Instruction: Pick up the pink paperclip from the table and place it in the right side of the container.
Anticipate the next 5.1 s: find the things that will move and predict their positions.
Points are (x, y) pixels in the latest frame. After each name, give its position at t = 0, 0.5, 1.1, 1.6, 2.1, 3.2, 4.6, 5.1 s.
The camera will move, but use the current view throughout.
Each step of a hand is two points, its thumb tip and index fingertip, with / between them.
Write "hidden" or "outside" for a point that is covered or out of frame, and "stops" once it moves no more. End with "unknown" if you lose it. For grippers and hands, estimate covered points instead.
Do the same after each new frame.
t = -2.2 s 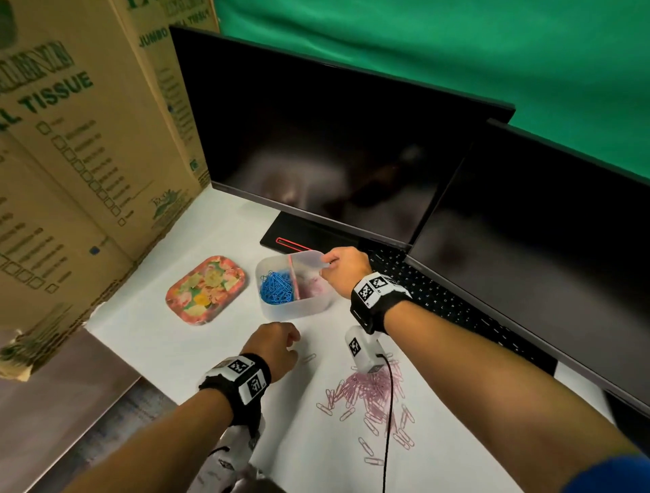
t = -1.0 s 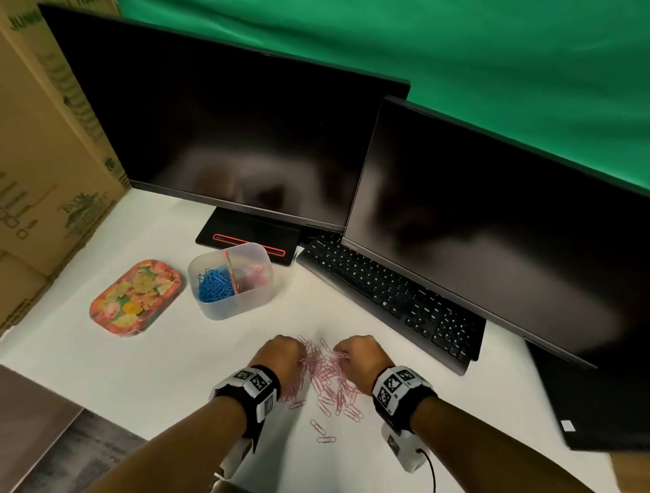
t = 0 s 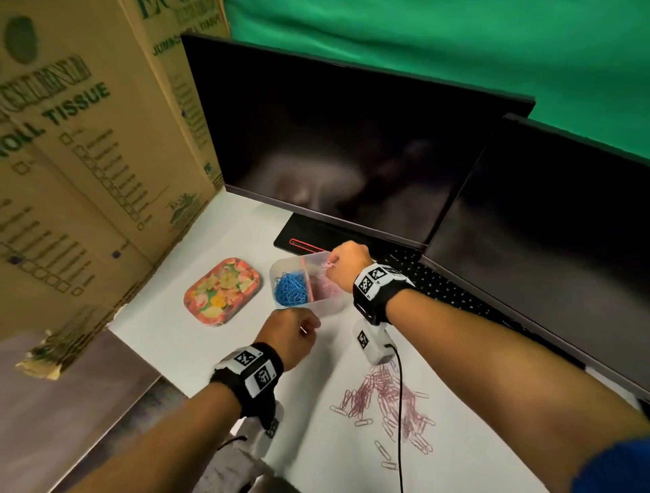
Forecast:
bunch of pink paperclips: (384, 394) (384, 394) (384, 394) (395, 394) (410, 394) (330, 275) hidden hidden
bunch of pink paperclips: hidden hidden hidden hidden hidden (388, 392) (407, 416) (392, 408)
left hand: (311, 329)/(319, 324) (366, 440)/(360, 369) (359, 419)/(362, 373) (360, 388)/(365, 383) (359, 378)/(363, 377) (310, 316)/(312, 311) (399, 446)/(387, 387) (370, 414)/(370, 388)
right hand: (332, 272)/(327, 269) (399, 396)/(382, 349) (420, 430)/(425, 382) (399, 394)/(395, 386) (411, 391)/(406, 379) (333, 273)/(335, 273) (400, 423)/(398, 391) (391, 423)/(395, 390)

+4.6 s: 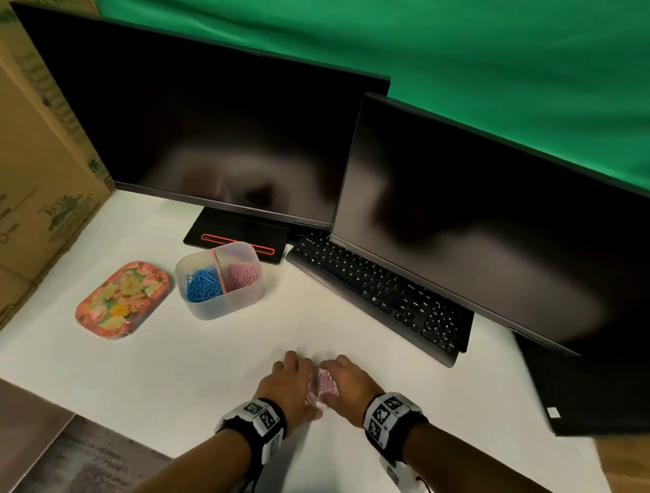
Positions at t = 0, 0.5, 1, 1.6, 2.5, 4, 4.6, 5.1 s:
bunch of pink paperclips: (325, 384) (312, 381) (309, 373) (294, 312) hidden hidden hidden hidden
bunch of pink paperclips: hidden hidden hidden (304, 376) (304, 376) (313, 387) (307, 359) (247, 263)
left hand: (323, 414)/(310, 363) (295, 391)/(294, 368) (284, 370)/(294, 370) (257, 321)/(260, 321) (251, 347)/(263, 329) (299, 381)/(303, 384) (278, 356)/(291, 349) (284, 373)/(287, 363)
right hand: (323, 393)/(321, 364) (316, 395)/(318, 364) (318, 367)/(317, 367) (292, 316)/(293, 319) (263, 275)/(257, 271) (305, 389)/(310, 377) (305, 360)/(305, 367) (250, 270)/(247, 277)

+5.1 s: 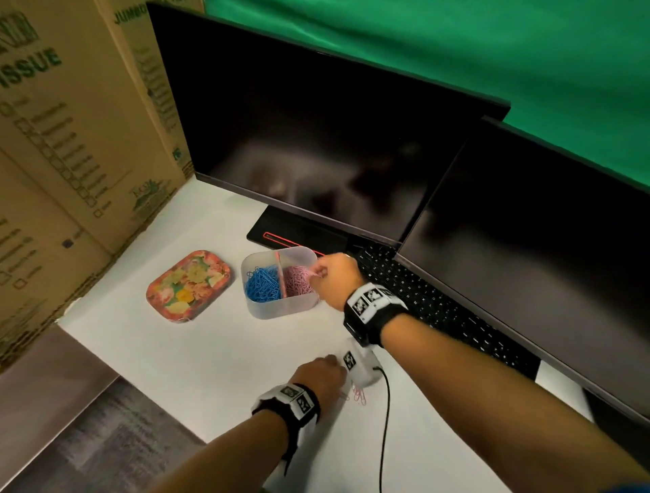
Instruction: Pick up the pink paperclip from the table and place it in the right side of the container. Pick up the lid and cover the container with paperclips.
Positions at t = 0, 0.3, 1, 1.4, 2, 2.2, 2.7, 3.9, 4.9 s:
bunch of pink paperclips: (359, 395) (359, 395) (362, 391) (370, 384) (382, 373) (376, 354) (311, 256) hidden hidden
left hand: (332, 389)/(335, 378) (325, 398)/(331, 378) (351, 379)/(351, 377) (350, 380)/(348, 379) (344, 376)/(352, 367) (341, 374)/(348, 376) (346, 387)/(340, 377) (308, 270)/(312, 273) (199, 319)/(179, 273)
right hand: (314, 279)/(311, 286) (312, 267)/(309, 270) (354, 390)/(360, 385) (360, 388)/(354, 381) (385, 379)/(377, 379) (378, 359)/(375, 357) (320, 264)/(311, 265) (362, 383)/(351, 379) (315, 263)/(308, 248)

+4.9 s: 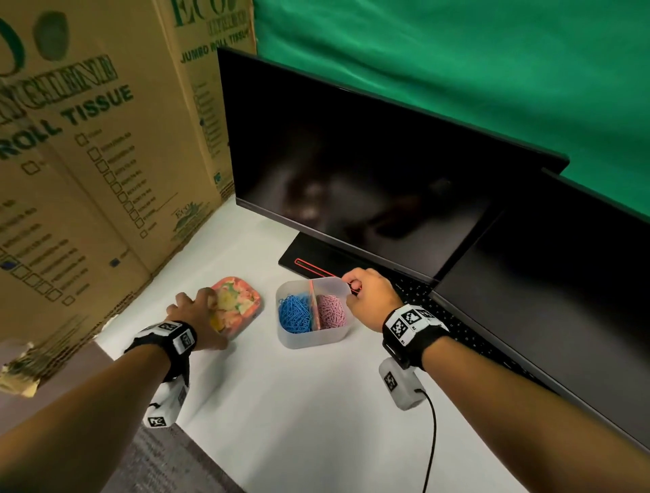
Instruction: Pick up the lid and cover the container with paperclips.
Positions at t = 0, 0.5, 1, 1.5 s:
floral patterned lid: (226, 307) (319, 285) (324, 303) (320, 305)
left hand: (231, 345)/(213, 296) (297, 325)/(304, 264) (305, 338)/(314, 284) (299, 343)/(317, 280)
right hand: (350, 297)/(343, 280) (343, 310)/(328, 257) (344, 332)/(322, 274) (340, 339)/(318, 275)

